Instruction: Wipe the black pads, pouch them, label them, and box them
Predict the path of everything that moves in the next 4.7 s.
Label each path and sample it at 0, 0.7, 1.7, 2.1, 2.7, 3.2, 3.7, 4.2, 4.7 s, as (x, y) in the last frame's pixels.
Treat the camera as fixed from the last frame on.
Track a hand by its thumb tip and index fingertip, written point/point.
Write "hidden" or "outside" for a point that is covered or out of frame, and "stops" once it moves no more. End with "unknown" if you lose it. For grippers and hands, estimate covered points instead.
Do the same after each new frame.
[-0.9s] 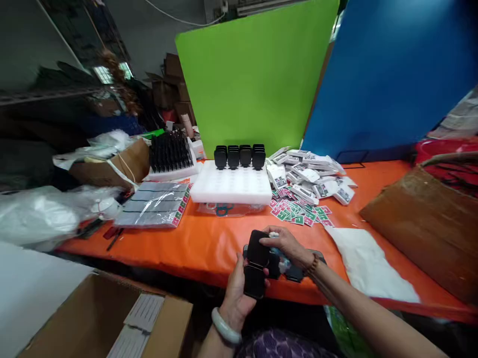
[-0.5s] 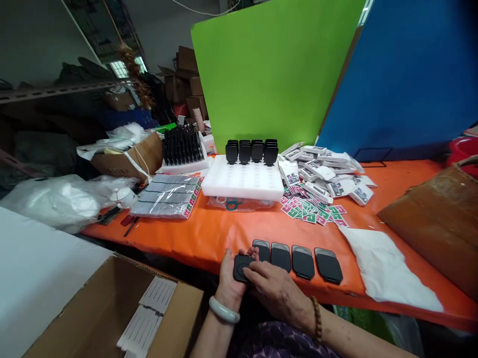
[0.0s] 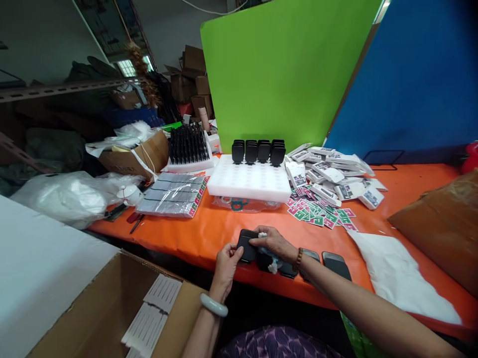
black pad: (277, 155) (277, 155) (271, 150) (279, 152) (286, 220) (301, 271) (299, 274) (290, 280) (333, 236)
light blue wiping cloth: (270, 257) hidden hidden (301, 149) hidden hidden (339, 290) (356, 270) (370, 253)
left hand: (247, 246)/(244, 248) (239, 246)/(236, 239) (257, 193)/(253, 181) (265, 185)/(260, 178) (269, 226)/(284, 226) (299, 245)/(307, 252) (290, 261)/(297, 268) (283, 257)/(288, 262) (314, 232)/(316, 232)
right hand: (250, 242)/(253, 241) (278, 183)/(278, 185) (273, 149)/(273, 147) (283, 132)/(287, 134) (280, 226)/(273, 223) (292, 225)/(289, 231) (313, 262)/(315, 261) (304, 298)/(289, 285) (340, 231)/(335, 225)

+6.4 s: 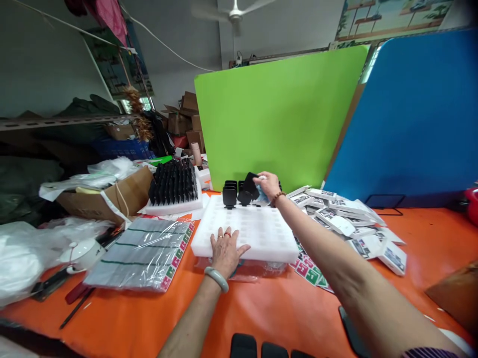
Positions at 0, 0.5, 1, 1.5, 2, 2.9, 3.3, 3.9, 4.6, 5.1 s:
black pad: (249, 188) (276, 294) outside outside outside outside (337, 334) (333, 333) stops
black pad: (248, 195) (248, 195) (248, 195) (248, 195) (248, 195) (248, 195) (248, 195) (248, 195) (244, 193) (270, 281)
light blue wiping cloth: (262, 194) (304, 282) (330, 316) outside outside outside outside (289, 213) (239, 185) (301, 271)
left hand: (249, 246)/(243, 236) (261, 276)/(282, 277) (313, 354)/outside outside outside outside (285, 336)/(284, 334) (254, 252)/(249, 234) (251, 251)/(249, 235) (253, 268)/(274, 271)
right hand: (252, 182)/(251, 180) (279, 252)/(283, 250) (299, 299)/(286, 300) (308, 303)/(306, 317) (353, 329)/outside outside (336, 322)/(335, 314) (285, 216)/(284, 215) (235, 185)/(233, 183) (278, 253)/(280, 251)

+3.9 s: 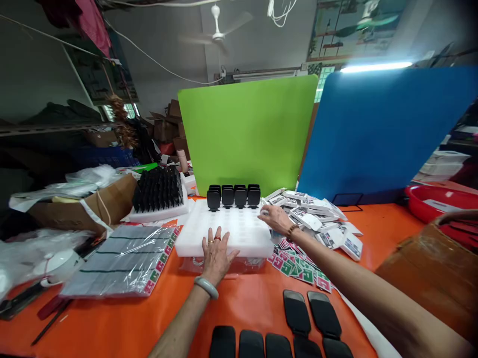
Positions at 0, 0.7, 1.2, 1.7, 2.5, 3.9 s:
black pad: (228, 198) (226, 196) (245, 273) outside outside (274, 309)
light blue wiping cloth: (264, 213) (221, 190) (269, 260) (258, 288) outside (304, 321)
left hand: (234, 250)/(231, 234) (233, 249)/(231, 235) (230, 261)/(249, 263) (246, 326)/(256, 317) unknown
right hand: (261, 215)/(261, 215) (217, 190)/(216, 188) (251, 246)/(254, 245) (248, 323)/(237, 303) (274, 313)/(284, 323) (277, 300)/(271, 291)

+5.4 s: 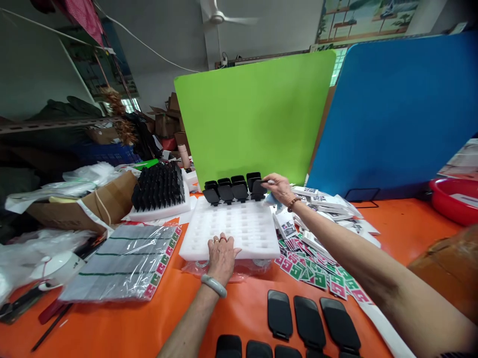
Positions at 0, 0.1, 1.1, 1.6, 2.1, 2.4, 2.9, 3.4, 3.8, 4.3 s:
black pad: (258, 189) (271, 176) outside outside outside outside (249, 309) (253, 306) stops
light blue wiping cloth: hidden (282, 184) (252, 352) (284, 340) outside outside (278, 340) (258, 287) (264, 203) (257, 196)
left hand: (238, 247)/(233, 240) (239, 244)/(234, 239) (266, 348)/(287, 348) outside outside outside (214, 347)/(213, 337) (232, 266)/(230, 254) (246, 249)/(234, 225) (249, 249)/(234, 226)
right hand: (263, 183)/(265, 181) (275, 171)/(277, 172) (258, 357)/(245, 344) (272, 354)/(271, 353) outside outside (255, 307)/(255, 299) (249, 259)/(247, 249) (251, 193)/(251, 190) (246, 190)/(247, 190)

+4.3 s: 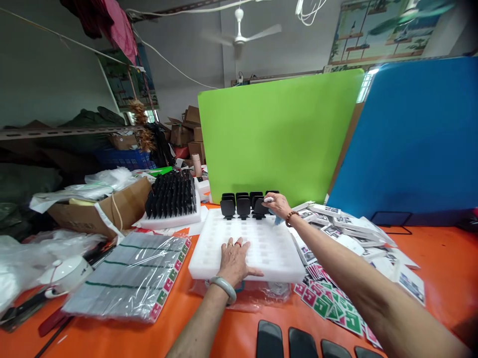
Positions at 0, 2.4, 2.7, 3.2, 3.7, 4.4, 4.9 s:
black pad: (260, 207) outside outside outside (249, 353) (261, 351) (261, 351)
light blue wiping cloth: (275, 213) hidden outside outside outside outside outside
left hand: (267, 273)/(249, 244) outside outside outside outside/(245, 324) outside/(270, 331) outside/(340, 339)

